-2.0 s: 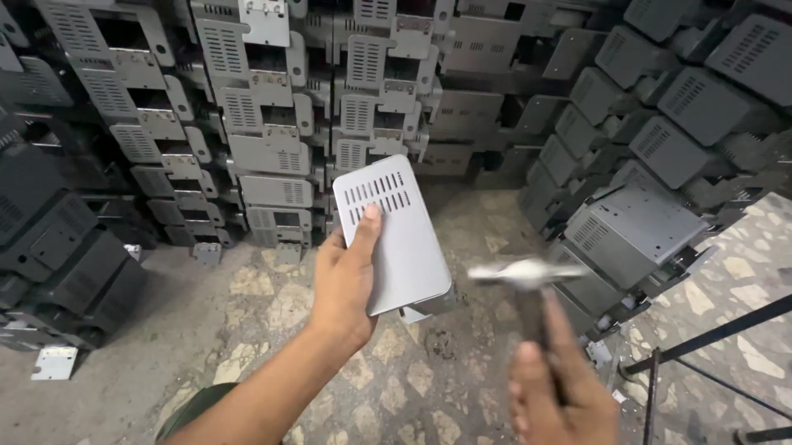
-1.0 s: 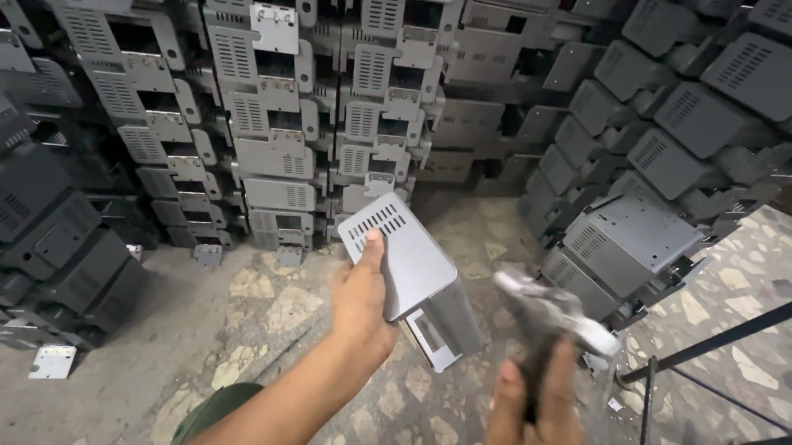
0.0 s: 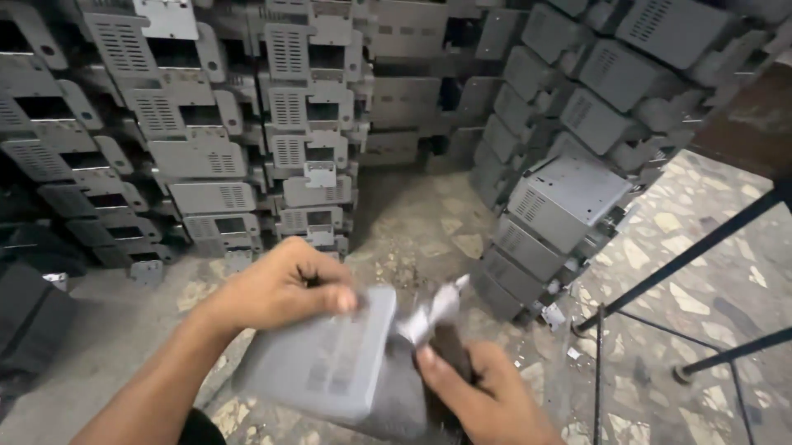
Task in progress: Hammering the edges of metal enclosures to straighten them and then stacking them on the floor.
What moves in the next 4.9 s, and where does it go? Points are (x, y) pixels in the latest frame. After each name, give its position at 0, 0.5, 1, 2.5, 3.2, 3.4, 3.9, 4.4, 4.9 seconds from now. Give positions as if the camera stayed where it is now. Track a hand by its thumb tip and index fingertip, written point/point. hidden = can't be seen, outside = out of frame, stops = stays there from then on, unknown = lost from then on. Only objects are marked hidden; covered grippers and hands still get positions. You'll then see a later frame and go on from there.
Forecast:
hammer with dark handle: (448, 352) (598, 363) (486, 353) (513, 323) (537, 344) (517, 341) (542, 346) (513, 335) (486, 334)
grey vented metal enclosure: (340, 365) (553, 253) (351, 257) (345, 254) (356, 260) (357, 263) (356, 258) (348, 255) (349, 259)
left hand: (352, 304)/(355, 310) (363, 259)/(417, 252) (322, 221)/(332, 228) (320, 217)/(330, 223) (323, 218)/(337, 231) (318, 223)/(340, 233) (319, 217)/(338, 225) (318, 218)/(328, 227) (325, 222)/(332, 227)
right hand: (432, 362)/(437, 378) (632, 327)/(602, 298) (459, 344)/(447, 352) (481, 323)/(478, 343) (496, 336)/(509, 334) (481, 327)/(497, 322) (502, 318)/(499, 326) (487, 322)/(477, 312) (462, 338)/(464, 357)

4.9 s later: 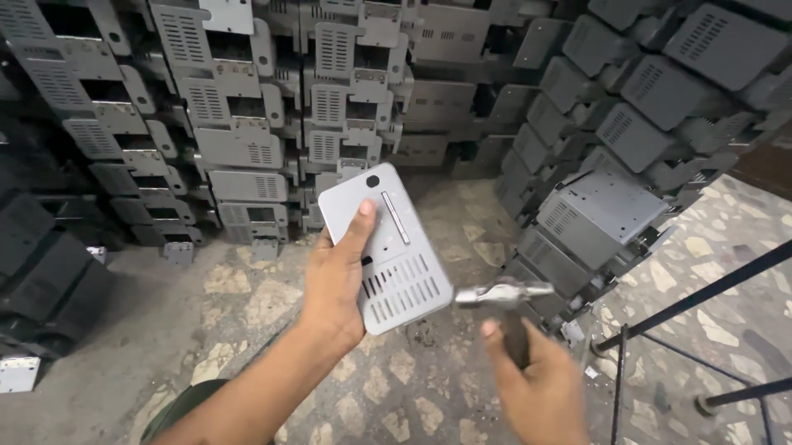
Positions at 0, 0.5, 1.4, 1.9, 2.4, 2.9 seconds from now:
hammer with dark handle: (514, 334) (602, 313) (635, 312) (542, 322) (574, 315) (616, 312)
grey vented metal enclosure: (385, 250) (438, 308) (447, 315) (437, 314) stops
left hand: (366, 212)/(369, 218) (453, 293)/(451, 286) (460, 299)/(455, 295) (451, 293)/(444, 283) (452, 310)/(446, 295) (451, 313)/(448, 302)
right hand: (490, 335)/(490, 354) (574, 299)/(564, 315) (598, 289)/(587, 302) (520, 315)/(513, 320) (551, 314)/(547, 321) (575, 304)/(568, 315)

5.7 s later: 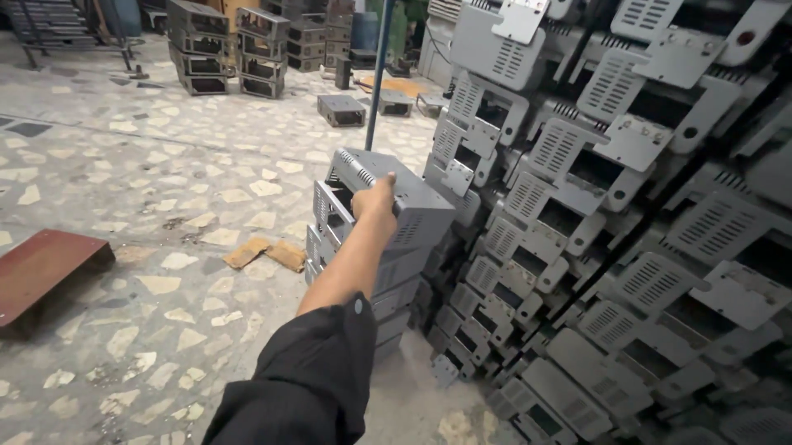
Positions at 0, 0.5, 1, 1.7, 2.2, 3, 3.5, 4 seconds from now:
grey vented metal enclosure: (394, 198) (384, 203) (484, 232) hidden hidden hidden hidden hidden
left hand: (394, 175)/(371, 199) (389, 191)/(355, 191) outside outside outside outside outside outside

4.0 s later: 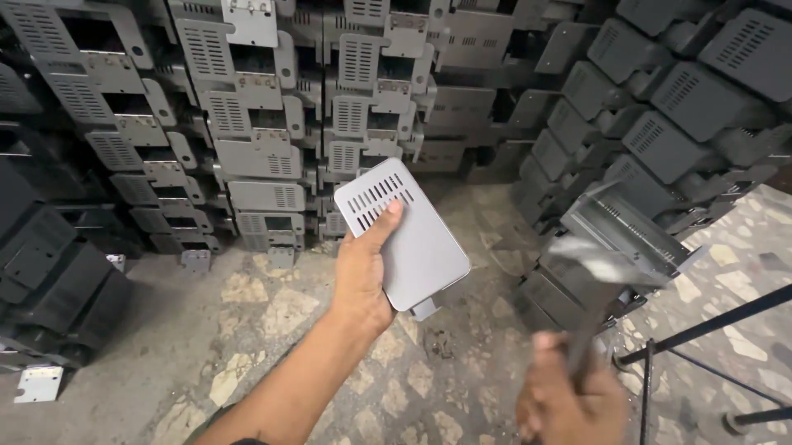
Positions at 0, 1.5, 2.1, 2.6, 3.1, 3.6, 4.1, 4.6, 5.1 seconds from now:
hammer with dark handle: (588, 321) (566, 339) (495, 333) (548, 320) (591, 311) (588, 321) (624, 322) (459, 397) (653, 377)
grey vented metal enclosure: (403, 237) (405, 238) (394, 231) (398, 232) (437, 273) (465, 306) (465, 311) (449, 405) (584, 305)
left hand: (394, 213)/(396, 208) (381, 205)/(394, 206) (380, 203)/(383, 199) (391, 207)/(385, 204) (441, 262)/(431, 241) (461, 317)/(459, 297) (450, 371)/(458, 343) (348, 423)/(355, 415) (419, 276)/(417, 276)
right hand: (538, 352)/(535, 351) (503, 354)/(502, 359) (465, 360)/(466, 370) (513, 358)/(510, 364) (550, 337)/(553, 348) (570, 345)/(564, 347) (576, 350)/(566, 340) outside/(496, 444) (665, 330)/(610, 305)

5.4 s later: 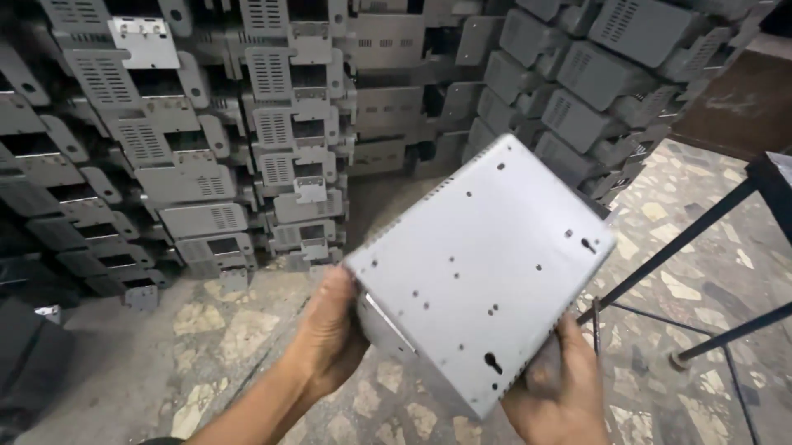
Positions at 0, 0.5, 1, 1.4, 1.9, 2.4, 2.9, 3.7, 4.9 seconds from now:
hammer with dark handle: (544, 365) (478, 363) (495, 303) (533, 260) (580, 258) (488, 287) (511, 283) (541, 264) (537, 264)
grey vented metal enclosure: (480, 272) (380, 295) (356, 276) (370, 311) (376, 312) (376, 315) (376, 311) (366, 302) (375, 303)
left hand: (333, 278)/(393, 253) (334, 243)/(350, 242) (354, 250)/(350, 236) (370, 253)/(369, 256) (381, 257)/(375, 257) (381, 253)/(370, 260) (383, 259)/(375, 262) (381, 260)/(367, 267) (369, 238)/(361, 249)
right hand: (540, 329)/(525, 301) (462, 351)/(437, 361) (472, 342)/(467, 321) (521, 310)/(539, 245) (553, 306)/(578, 252) (503, 335)/(516, 269) (516, 349)/(522, 275) (532, 332)/(550, 261) (496, 345)/(543, 269)

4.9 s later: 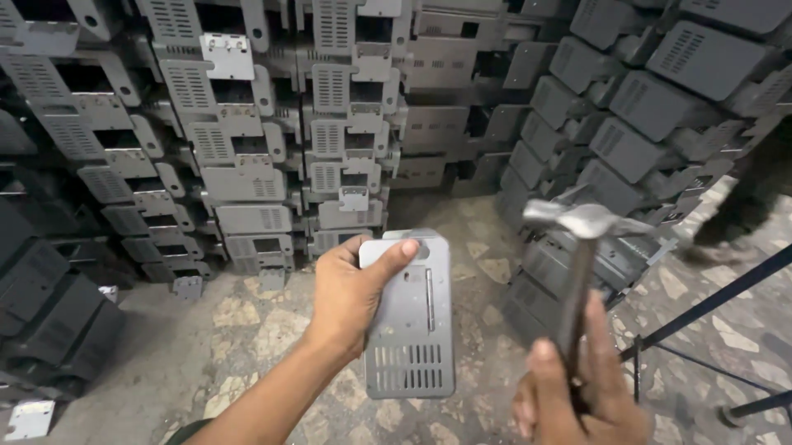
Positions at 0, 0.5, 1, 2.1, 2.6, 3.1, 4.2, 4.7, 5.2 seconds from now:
hammer with dark handle: (575, 290) (510, 314) (535, 308) (538, 314) (547, 302) (517, 310) (536, 308) (571, 300) (522, 314)
grey vented metal enclosure: (408, 315) (410, 318) (406, 313) (399, 307) (402, 324) (410, 324) (406, 332) (409, 327) (409, 335)
left hand: (407, 252)/(398, 262) (410, 252)/(399, 262) (415, 263)/(402, 267) (421, 278)/(397, 287) (402, 252)/(393, 262) (410, 250)/(396, 266) (406, 251)/(399, 273) (407, 251)/(404, 269) (411, 254)/(404, 271)
right hand: (529, 369)/(581, 296) (503, 377)/(535, 305) (537, 378)/(554, 304) (543, 382)/(548, 308) (523, 362)/(552, 300) (509, 373)/(540, 313) (511, 375)/(551, 307) (523, 376)/(569, 310) (523, 390)/(551, 312)

